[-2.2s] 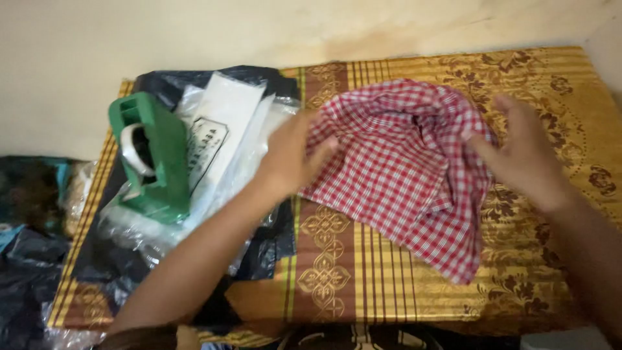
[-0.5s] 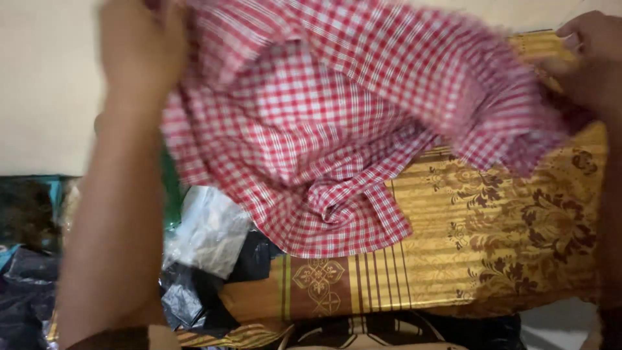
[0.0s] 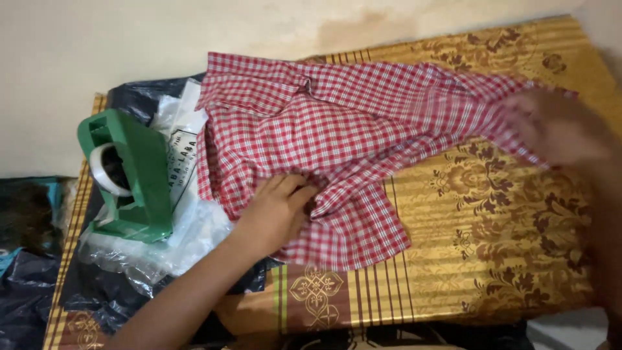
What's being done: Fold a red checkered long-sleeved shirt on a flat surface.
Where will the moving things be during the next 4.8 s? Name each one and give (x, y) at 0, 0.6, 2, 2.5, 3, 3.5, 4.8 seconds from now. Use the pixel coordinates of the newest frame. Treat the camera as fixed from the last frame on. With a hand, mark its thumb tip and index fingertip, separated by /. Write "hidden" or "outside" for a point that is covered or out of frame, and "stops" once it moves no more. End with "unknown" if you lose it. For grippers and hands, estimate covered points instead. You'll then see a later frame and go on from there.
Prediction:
red checkered shirt: (335, 141) (370, 163) (374, 189) (365, 148) (372, 149) (365, 152) (367, 156)
left hand: (307, 211)/(316, 188) (297, 250)/(310, 227) (228, 152)/(241, 162) (240, 32)/outside (268, 120)/(235, 93) (274, 135)/(256, 105) (269, 131)/(252, 102)
right hand: (508, 114)/(498, 106) (540, 85)/(546, 91) (590, 74)/(586, 89) (506, 25)/outside (473, 128)/(495, 78) (477, 124)/(484, 81) (478, 119)/(491, 81)

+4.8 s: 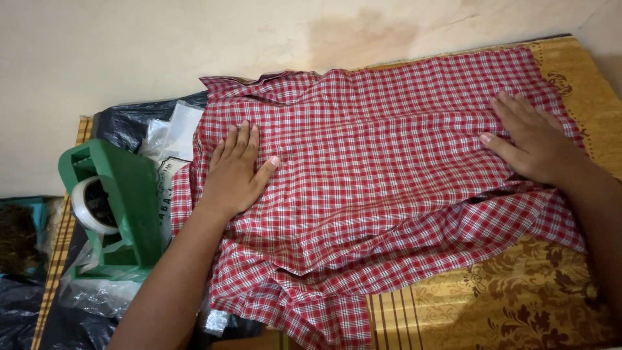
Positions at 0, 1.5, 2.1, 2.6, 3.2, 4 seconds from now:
red checkered shirt: (374, 180) (380, 182) (386, 184) (387, 178) stops
left hand: (275, 158)/(256, 128) (202, 141)/(176, 129) (207, 148)/(197, 152) (228, 147)/(185, 117) (236, 151)/(186, 117) (294, 214)/(272, 214)
right hand: (484, 139)/(493, 100) (543, 120)/(570, 117) (580, 114)/(577, 107) (561, 98)/(572, 73) (565, 100)/(592, 65) (527, 143)/(570, 150)

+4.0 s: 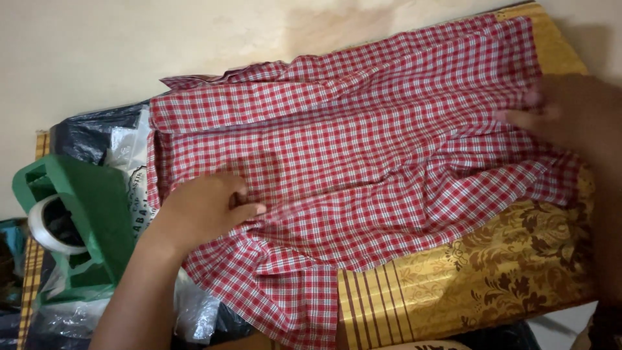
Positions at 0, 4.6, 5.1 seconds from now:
red checkered shirt: (355, 160) (365, 175) (364, 173)
left hand: (264, 207)/(242, 208) (168, 189)/(152, 172) (151, 192)/(154, 177)

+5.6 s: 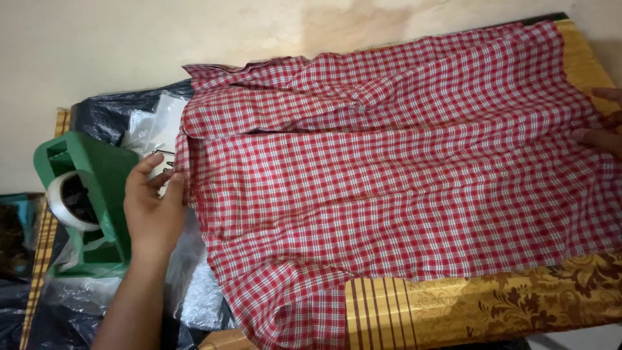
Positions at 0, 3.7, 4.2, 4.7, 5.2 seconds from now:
red checkered shirt: (387, 167) (386, 169) (386, 186) (385, 178) (385, 178)
left hand: (175, 175)/(158, 160) (213, 223)/(210, 219) (202, 256)/(188, 240) (240, 139)/(233, 117) (259, 152)/(242, 120)

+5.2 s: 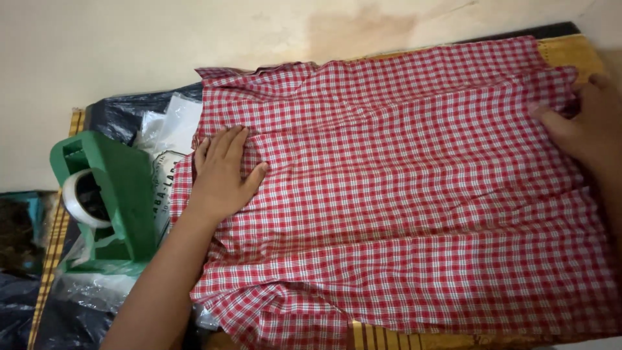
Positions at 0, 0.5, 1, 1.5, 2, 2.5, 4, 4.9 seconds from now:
red checkered shirt: (389, 192) (390, 192) (390, 191) (394, 195) (392, 195) (391, 188) (394, 190) (391, 177)
left hand: (264, 164)/(248, 131) (267, 165)/(247, 125) (247, 150)/(238, 135) (208, 148)/(190, 121) (202, 153)/(196, 122) (211, 143)/(164, 111) (208, 138)/(174, 108) (207, 132)/(204, 113)
right hand: (527, 107)/(554, 104) (572, 96)/(562, 94) (566, 101)/(585, 76) (583, 95)/(594, 78) (556, 122)/(580, 84) (560, 125)/(593, 77) (534, 68)/(559, 73) (539, 61)/(584, 25)

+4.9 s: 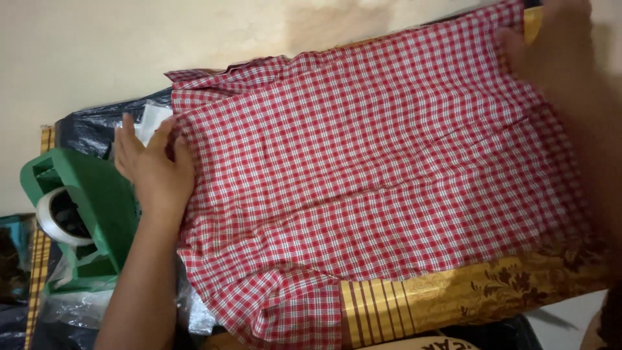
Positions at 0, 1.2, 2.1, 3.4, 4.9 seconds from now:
left hand: (177, 139)/(172, 120) (248, 163)/(230, 131) (271, 189)/(258, 148) (269, 188)/(252, 173) (234, 213)/(226, 201)
right hand: (500, 35)/outside (485, 92)/(503, 54) (431, 143)/(452, 80) (421, 151)/(423, 109) (526, 121)/(537, 95)

